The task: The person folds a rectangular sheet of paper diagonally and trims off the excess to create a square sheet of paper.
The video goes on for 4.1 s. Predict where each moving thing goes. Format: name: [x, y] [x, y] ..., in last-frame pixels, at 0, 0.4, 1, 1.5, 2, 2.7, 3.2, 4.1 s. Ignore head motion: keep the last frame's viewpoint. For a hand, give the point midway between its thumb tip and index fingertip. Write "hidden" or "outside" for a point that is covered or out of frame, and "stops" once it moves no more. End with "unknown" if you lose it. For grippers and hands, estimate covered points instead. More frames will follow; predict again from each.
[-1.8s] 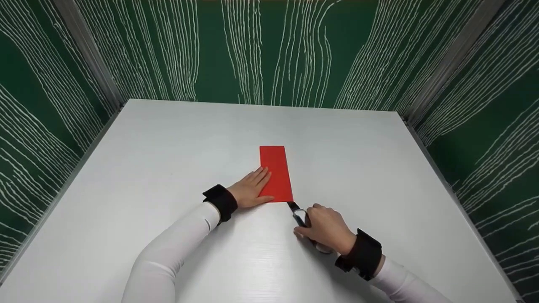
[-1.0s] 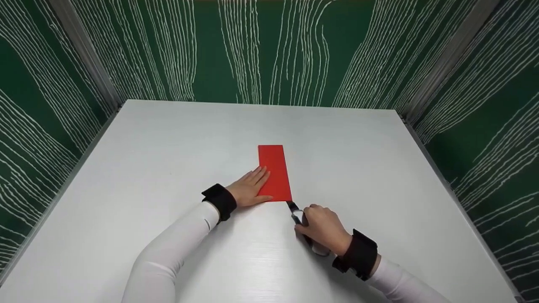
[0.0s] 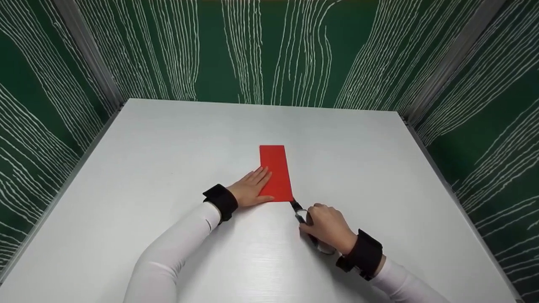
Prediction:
utility knife: [309, 225] [311, 218] [308, 203] [307, 195] stops
left hand: [282, 184] [282, 184] [282, 184] [282, 184] [282, 184] [284, 174] [285, 167] [286, 168]
right hand: [318, 225] [320, 218] [319, 205] [317, 196] stops

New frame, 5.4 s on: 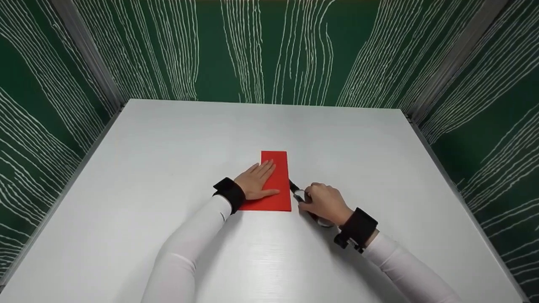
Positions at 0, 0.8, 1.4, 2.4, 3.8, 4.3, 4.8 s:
utility knife: [307, 201] [305, 191] [303, 181] [301, 169] [359, 180] [372, 182] [372, 181]
right hand: [317, 204] [315, 193] [313, 182] [311, 171] [367, 179] [380, 181] [379, 181]

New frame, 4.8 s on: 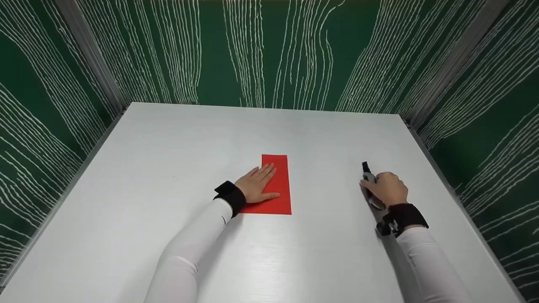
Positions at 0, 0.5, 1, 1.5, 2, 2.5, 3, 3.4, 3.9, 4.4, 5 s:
red paper strip: [277, 183] [277, 183] [277, 183] [277, 183] [277, 183] [277, 183] [275, 179] [278, 180] [305, 181] [323, 183] [326, 183]
right hand: [378, 185] [358, 168] [297, 187] [280, 191] [279, 192] [279, 192] [274, 191] [278, 192] [306, 192] [327, 193] [328, 191]

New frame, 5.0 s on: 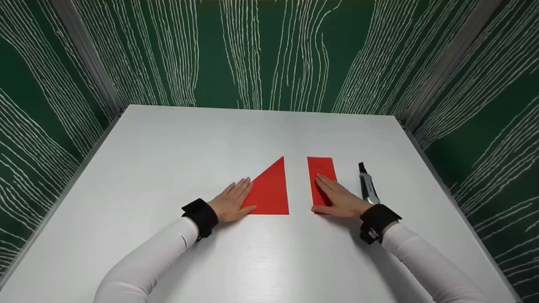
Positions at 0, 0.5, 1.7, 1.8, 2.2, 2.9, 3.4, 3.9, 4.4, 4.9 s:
right hand: [325, 191] [298, 191] [279, 196] [279, 196] [278, 196] [278, 197] [286, 187] [289, 184] [291, 175] [296, 171]

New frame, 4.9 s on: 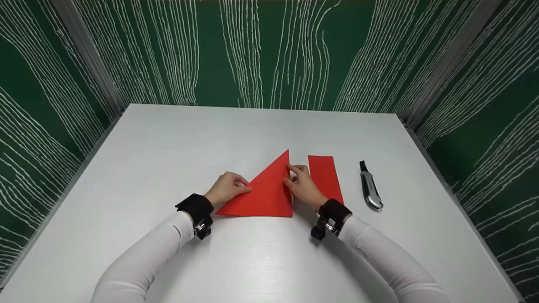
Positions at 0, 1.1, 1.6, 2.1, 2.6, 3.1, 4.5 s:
red paper sheet: [266, 191] [268, 191] [269, 191] [270, 190] [271, 188] [271, 188] [268, 179]
left hand: [261, 187] [262, 184] [272, 194] [272, 193] [271, 187] [271, 186] [271, 176]

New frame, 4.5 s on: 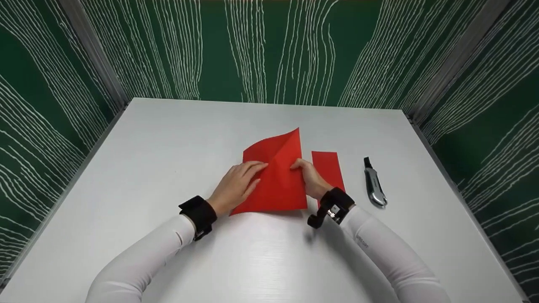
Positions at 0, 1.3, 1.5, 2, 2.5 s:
left hand: [274, 172] [279, 181] stops

